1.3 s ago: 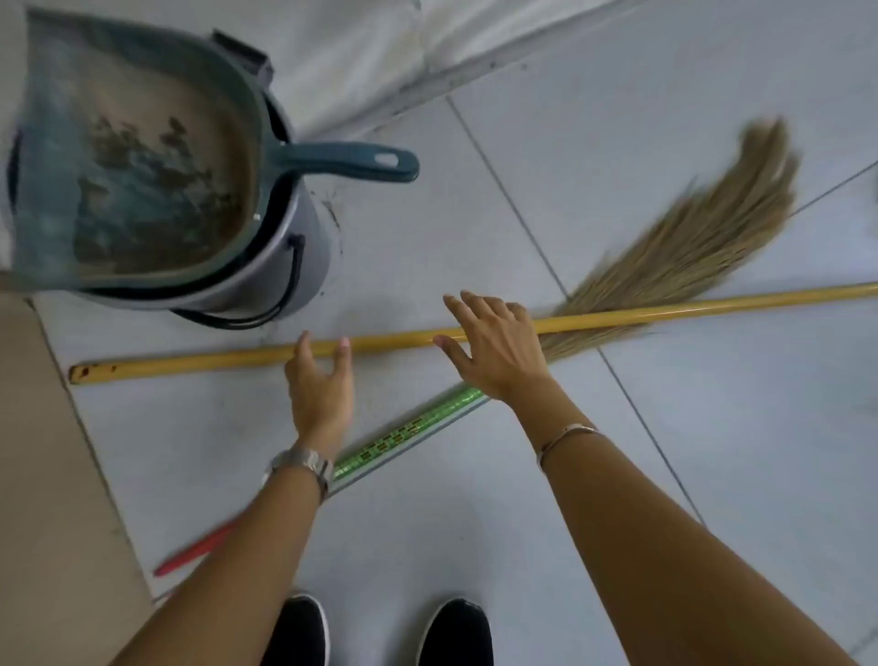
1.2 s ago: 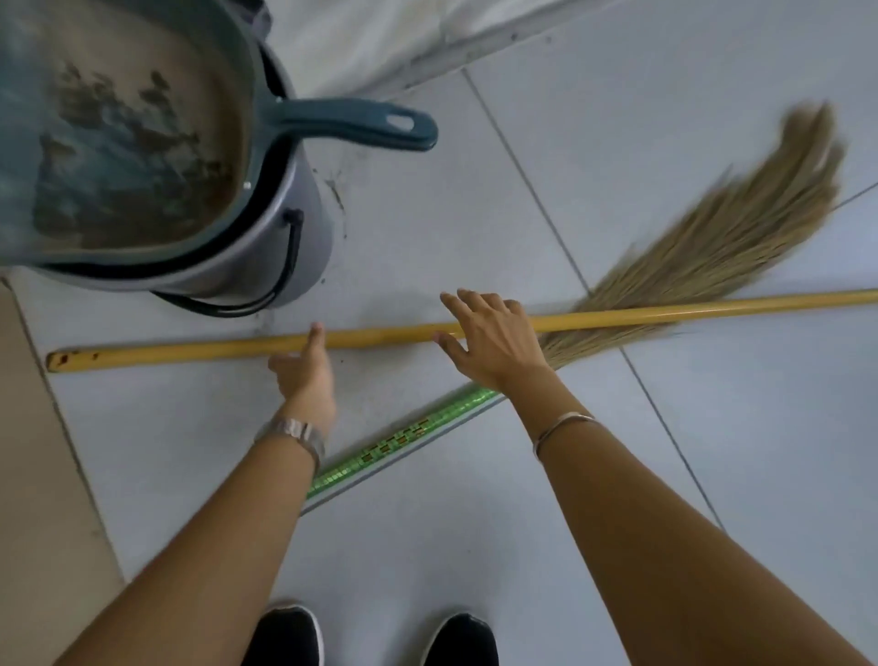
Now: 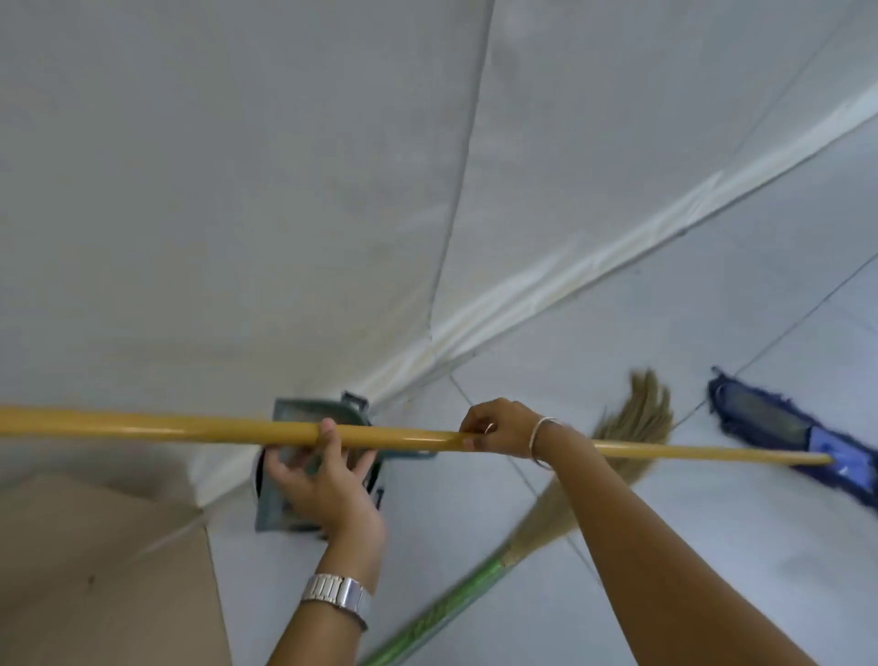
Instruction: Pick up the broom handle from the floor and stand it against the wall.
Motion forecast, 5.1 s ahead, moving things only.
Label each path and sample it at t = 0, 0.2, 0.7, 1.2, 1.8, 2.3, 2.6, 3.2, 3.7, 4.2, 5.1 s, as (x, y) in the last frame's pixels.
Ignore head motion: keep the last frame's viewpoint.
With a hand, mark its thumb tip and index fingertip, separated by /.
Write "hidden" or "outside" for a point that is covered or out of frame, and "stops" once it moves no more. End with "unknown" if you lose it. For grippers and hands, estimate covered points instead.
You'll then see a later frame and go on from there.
yellow-handled mop with blue head: (604, 449) (587, 344) hidden hidden hidden hidden hidden hidden hidden (107, 657) (107, 657)
left hand: (328, 425)/(287, 430) (235, 129)/(134, 131) unknown
right hand: (461, 444)/(458, 440) (471, 296)/(459, 299) unknown

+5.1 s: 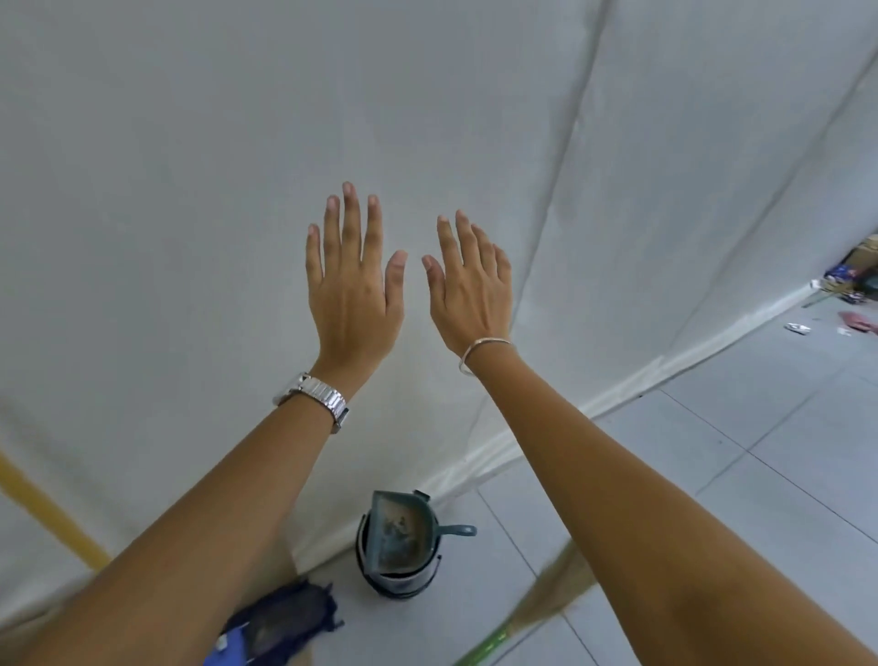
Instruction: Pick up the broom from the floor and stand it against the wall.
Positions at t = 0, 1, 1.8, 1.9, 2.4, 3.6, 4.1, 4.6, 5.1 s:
straw broom with green and red handle: (519, 621) (519, 621) (500, 619) (496, 611) (445, 559) outside outside outside outside
left hand: (397, 247)/(368, 196) (424, 662)/(396, 664) outside (373, 651)/(358, 661) (366, 500)/(352, 493) outside outside outside outside
right hand: (431, 257)/(446, 218) (458, 636)/(459, 614) (427, 661)/(421, 649) (423, 640)/(416, 630) (407, 540)/(401, 527) outside outside outside outside

